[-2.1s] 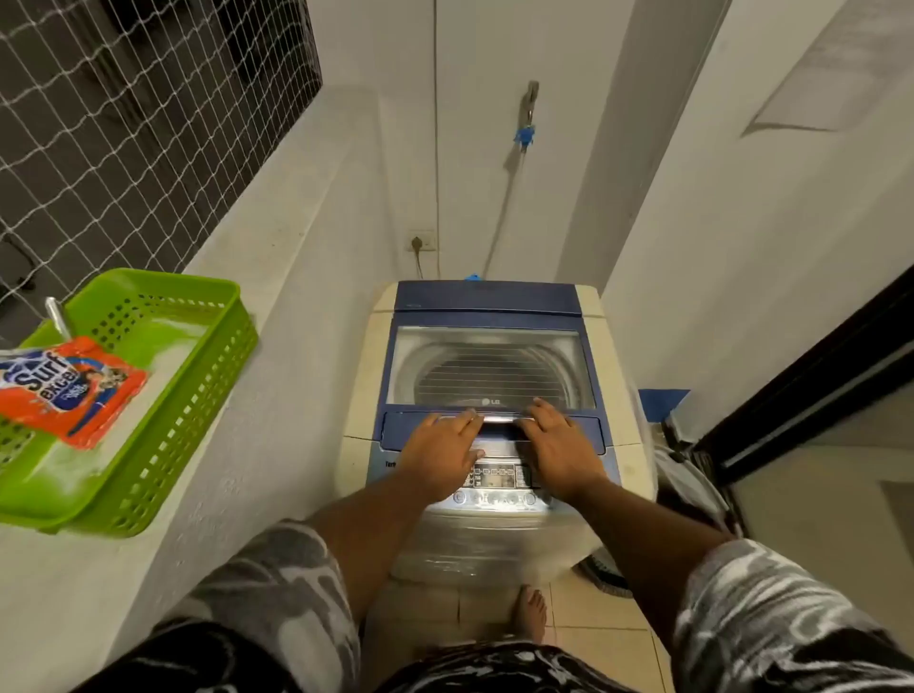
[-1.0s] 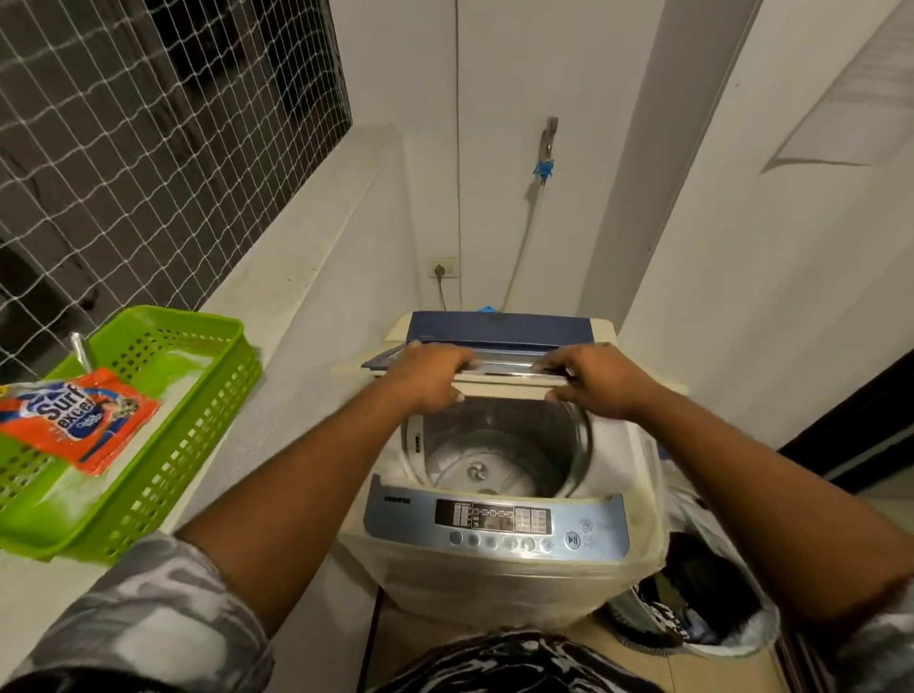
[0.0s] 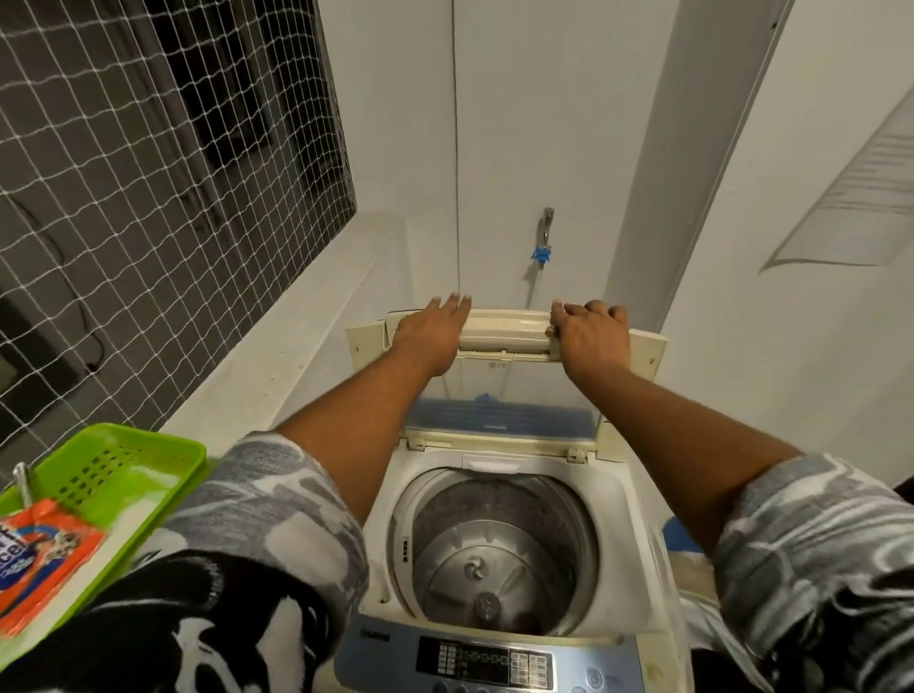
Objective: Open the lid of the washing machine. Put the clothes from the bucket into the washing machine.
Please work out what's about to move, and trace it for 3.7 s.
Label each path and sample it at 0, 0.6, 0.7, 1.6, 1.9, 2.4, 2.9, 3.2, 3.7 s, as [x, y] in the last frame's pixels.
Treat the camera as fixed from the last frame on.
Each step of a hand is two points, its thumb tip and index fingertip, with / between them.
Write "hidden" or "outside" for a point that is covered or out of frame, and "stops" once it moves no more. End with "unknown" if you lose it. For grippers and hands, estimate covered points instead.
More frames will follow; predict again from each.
washing machine lid: [503, 386] [501, 383] [503, 384] [446, 381] stops
dark grey garment: outside outside outside outside outside outside outside outside [734, 691]
left hand: [437, 348]/[466, 292] [428, 355]/[457, 294] [423, 367]/[449, 299] [464, 510]/[481, 439] [535, 568]/[557, 501] [735, 631]/[740, 569] outside/[743, 671] outside/[698, 684] outside/[675, 682]
right hand: [558, 332]/[562, 306] [575, 358]/[560, 294] [575, 363]/[561, 295] [573, 525]/[589, 458] [664, 611]/[676, 534] outside/[831, 618] outside outside outside

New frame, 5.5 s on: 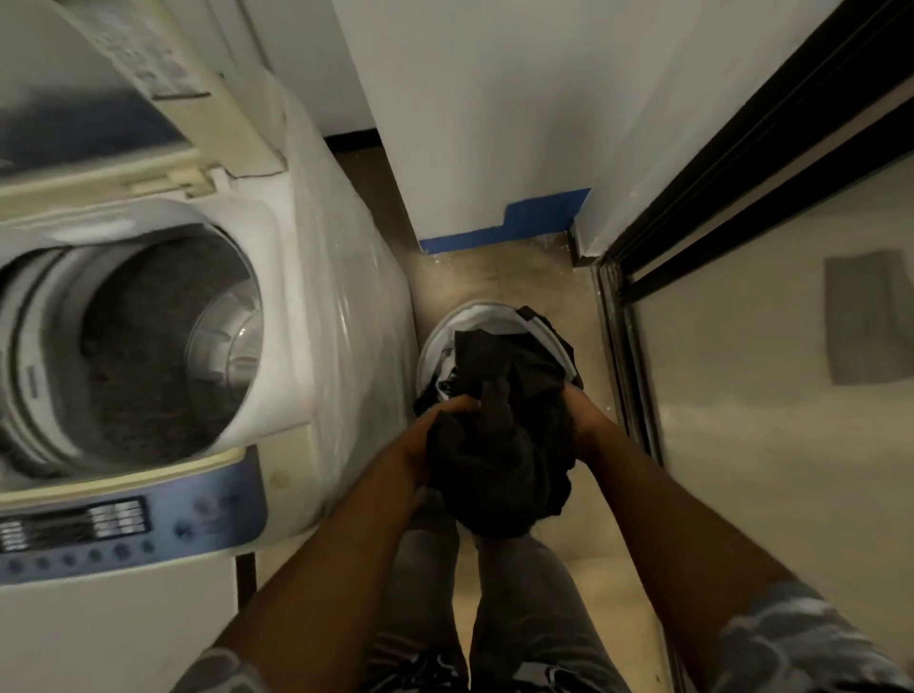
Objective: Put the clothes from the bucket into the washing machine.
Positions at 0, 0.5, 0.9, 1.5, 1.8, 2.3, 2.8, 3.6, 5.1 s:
dark grey garment: hidden [421, 370] [102, 297] [123, 331] [226, 367] stops

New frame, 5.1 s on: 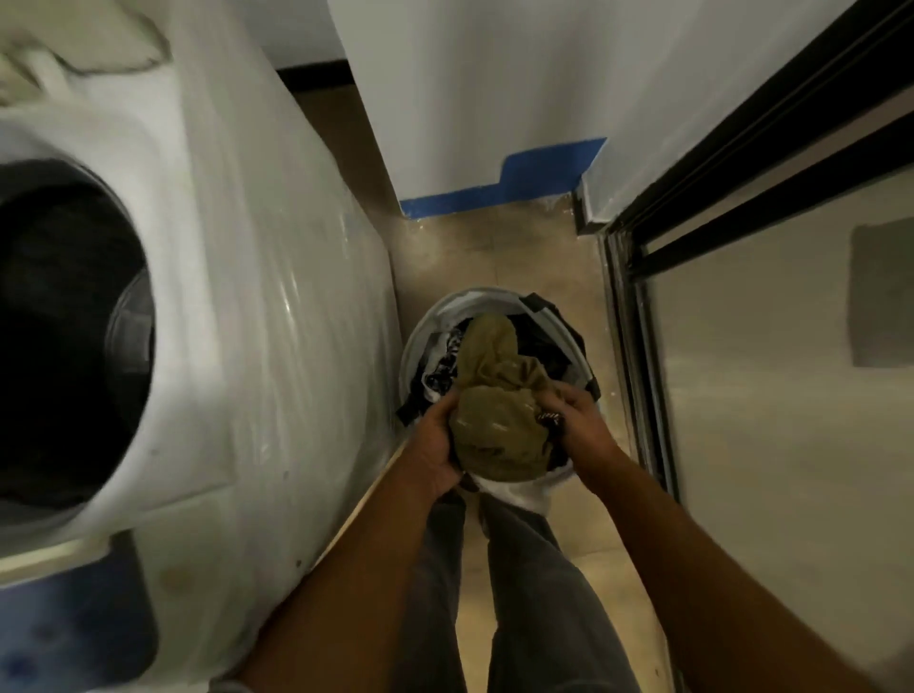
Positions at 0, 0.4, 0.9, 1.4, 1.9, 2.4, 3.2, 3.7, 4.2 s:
olive green garment: [500, 404] [534, 358] [164, 239] outside [167, 368] [167, 368] hidden hidden hidden
left hand: [458, 389]/[493, 395] [492, 304]/[547, 352] unknown
right hand: [530, 386]/[521, 389] [589, 371]/[553, 359] outside outside outside [510, 340]/[518, 341] [490, 416]/[492, 410] [479, 416]/[492, 402] [499, 459]/[488, 448]

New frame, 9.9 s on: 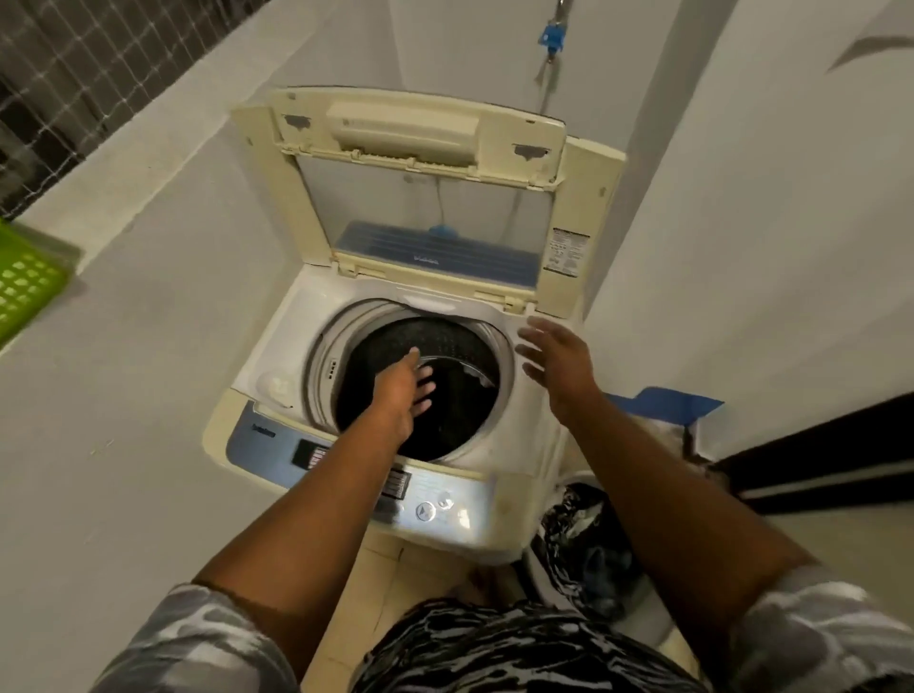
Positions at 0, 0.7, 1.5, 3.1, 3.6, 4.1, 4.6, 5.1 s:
blue plaid shirt: [611, 574] [611, 574] [602, 576] [610, 566] [624, 566] [683, 518] [517, 374] [401, 360]
left hand: [420, 351]/[432, 363] [645, 524]/[647, 538] [586, 568]/[590, 569] unknown
right hand: [530, 332]/[527, 327] [680, 541]/[670, 546] [606, 578]/[605, 577] [616, 562]/[612, 560] [651, 527]/[638, 528] [718, 497]/[725, 505] [560, 320]/[549, 332] [426, 314]/[435, 321]

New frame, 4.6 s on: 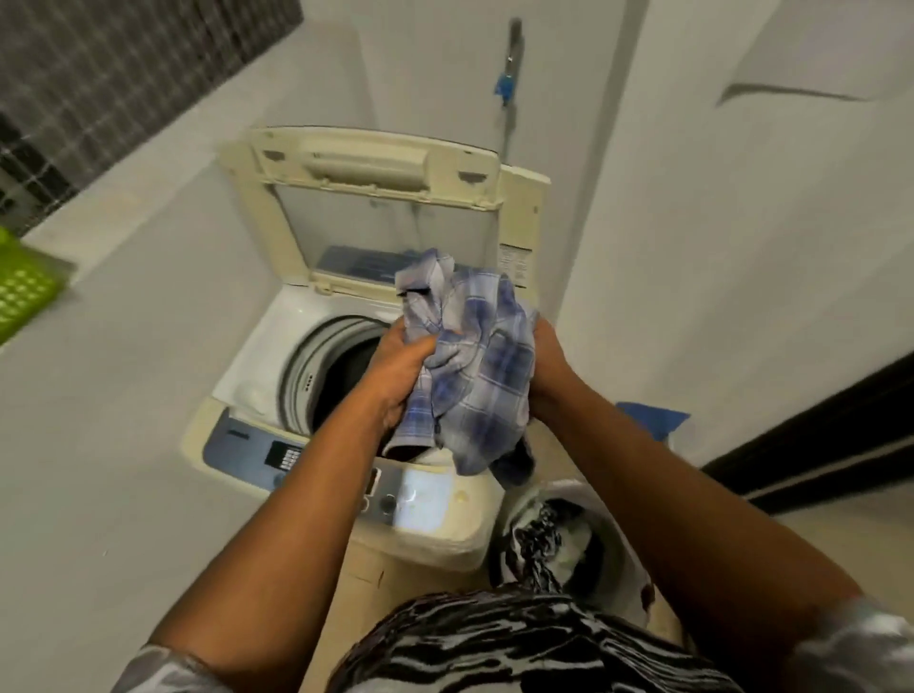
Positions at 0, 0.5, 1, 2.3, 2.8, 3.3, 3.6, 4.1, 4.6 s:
blue plaid shirt: [464, 364] [365, 362] [405, 407] hidden hidden hidden hidden hidden hidden
black and white patterned garment: [537, 543] [537, 543] [537, 543] [539, 535] [546, 540] [545, 570] [549, 577] [558, 601] [544, 650]
left hand: [461, 337]/[452, 321] [353, 335]/[330, 340] [400, 368]/[397, 388] [536, 566]/[539, 562] [563, 565]/[541, 553] [543, 590]/[550, 601] [546, 562]/[547, 578] [564, 578]/[563, 586] [554, 602]/[560, 615]
right hand: [501, 318]/[490, 326] [391, 320]/[399, 326] [466, 337]/[467, 334] [530, 563]/[537, 558] [555, 599]/[547, 591] [560, 545]/[546, 549] [574, 544]/[569, 541] [573, 583]/[564, 601] [564, 557]/[572, 554]

